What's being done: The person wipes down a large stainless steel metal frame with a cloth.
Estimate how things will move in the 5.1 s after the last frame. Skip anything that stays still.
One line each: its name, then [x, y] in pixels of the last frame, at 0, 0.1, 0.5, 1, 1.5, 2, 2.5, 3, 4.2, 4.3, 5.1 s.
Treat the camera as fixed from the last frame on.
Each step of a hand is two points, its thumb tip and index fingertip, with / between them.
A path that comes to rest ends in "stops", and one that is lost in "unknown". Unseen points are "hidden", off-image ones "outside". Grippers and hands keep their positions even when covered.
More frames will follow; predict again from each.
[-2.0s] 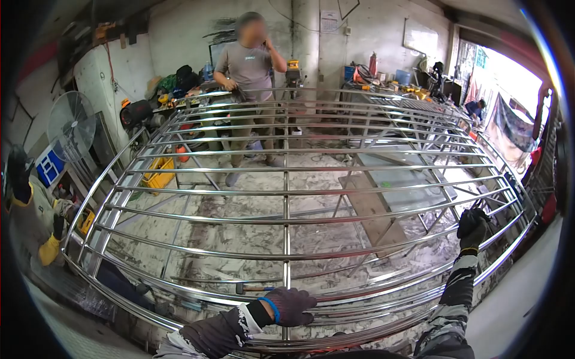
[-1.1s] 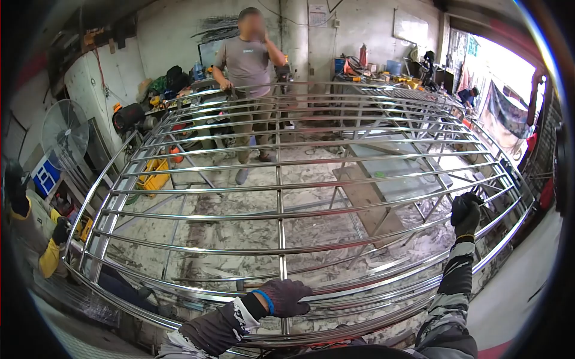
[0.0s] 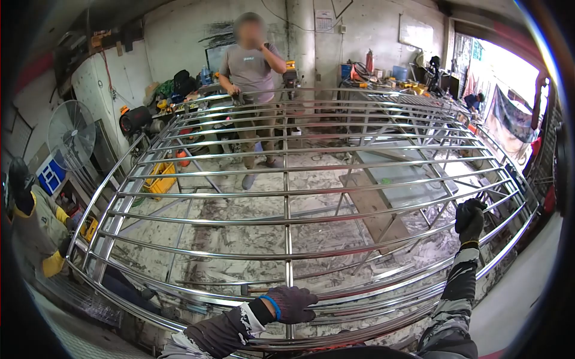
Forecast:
dark cloth: [466, 213] [466, 213] [421, 208] [363, 246] [383, 253] [384, 252] [385, 251] [385, 252] [467, 227] [489, 298] outside
left hand: [313, 316]/[313, 301] [313, 316]/[313, 300] [318, 277]/[320, 236] [301, 276]/[302, 250] [309, 303]/[306, 290] [307, 306]/[308, 289] [307, 306]/[306, 291] [308, 306]/[306, 292] [310, 304]/[321, 292] [313, 309]/[326, 296] [319, 338]/[332, 321]
right hand: [474, 203]/[473, 204] [474, 203]/[473, 205] [420, 211]/[419, 192] [362, 250]/[349, 227] [385, 255]/[379, 229] [386, 257]/[378, 233] [389, 254]/[381, 231] [388, 256]/[380, 233] [465, 236]/[465, 225] [485, 297]/[489, 293] [370, 356]/[373, 355]

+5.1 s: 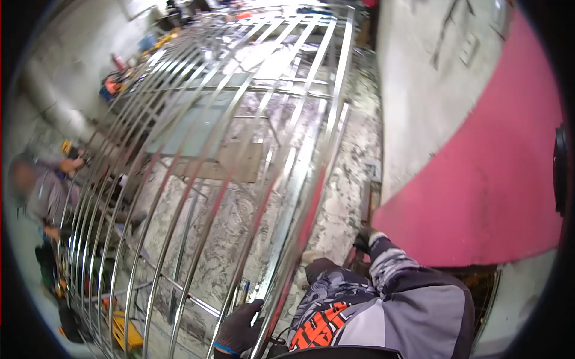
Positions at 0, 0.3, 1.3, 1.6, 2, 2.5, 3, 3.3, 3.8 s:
dark cloth: [362, 241] [371, 126] [206, 305] [208, 299] [188, 275] [181, 269] [185, 272] [200, 284] [198, 287]
left hand: [267, 323]/[258, 301] [261, 317]/[255, 299] [200, 306]/[182, 288] [198, 306]/[176, 292] [211, 298]/[179, 283] [230, 308]/[199, 283] [226, 309]/[198, 285] [232, 311]/[206, 285] [230, 314]/[208, 293]
right hand: [355, 238]/[357, 234] [372, 114]/[373, 116] [190, 295]/[192, 305] [198, 283]/[204, 300] [192, 290]/[176, 281] [192, 291]/[175, 286] [181, 258]/[182, 270] [194, 277]/[201, 282] [208, 292]/[197, 287]

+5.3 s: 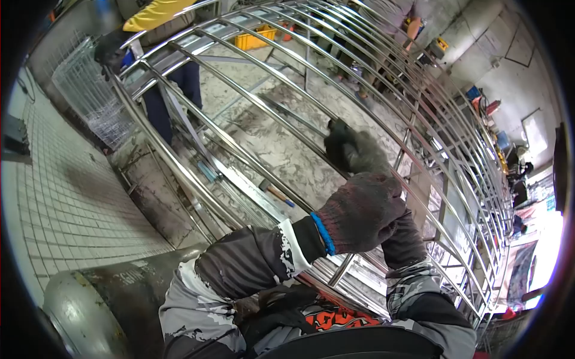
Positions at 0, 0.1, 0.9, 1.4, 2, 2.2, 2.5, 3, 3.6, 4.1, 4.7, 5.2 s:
dark cloth: [339, 144] [326, 160] [466, 229] [470, 329] [457, 349] [463, 348] [444, 357] outside [427, 350] outside [440, 351] [455, 335]
left hand: [390, 223]/[395, 211] [393, 230]/[397, 215] [371, 219]/[388, 214] [424, 335]/[442, 324] [433, 339]/[446, 334] [441, 342]/[452, 338] [447, 346]/[458, 341] [456, 349]/[467, 340] [463, 334]/[472, 325] [477, 337]/[478, 334] [486, 336]/[490, 331] [481, 329]/[487, 320]
right hand: [340, 150]/[342, 136] [331, 169]/[335, 158] [469, 234]/[466, 224] [468, 340]/[473, 331] [455, 358]/[458, 350] [461, 357]/[463, 349] outside/[445, 357] outside [430, 350]/[426, 350] outside [444, 349]/[440, 348] [457, 333]/[456, 332]

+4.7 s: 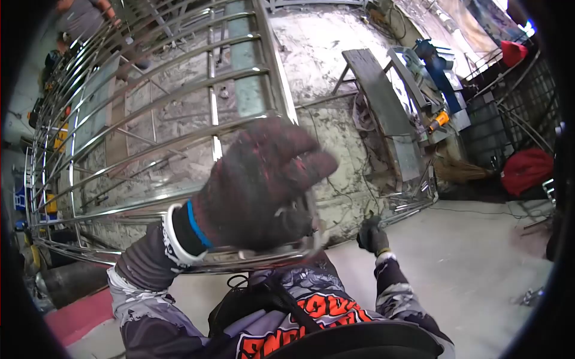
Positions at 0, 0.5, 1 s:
dark cloth: [367, 233] [375, 181] [406, 159]
left hand: [319, 219]/[328, 161] [334, 155]/[331, 103] [342, 129]/[316, 78]
right hand: [372, 225]/[366, 226] [377, 175]/[373, 171] [407, 152]/[405, 150]

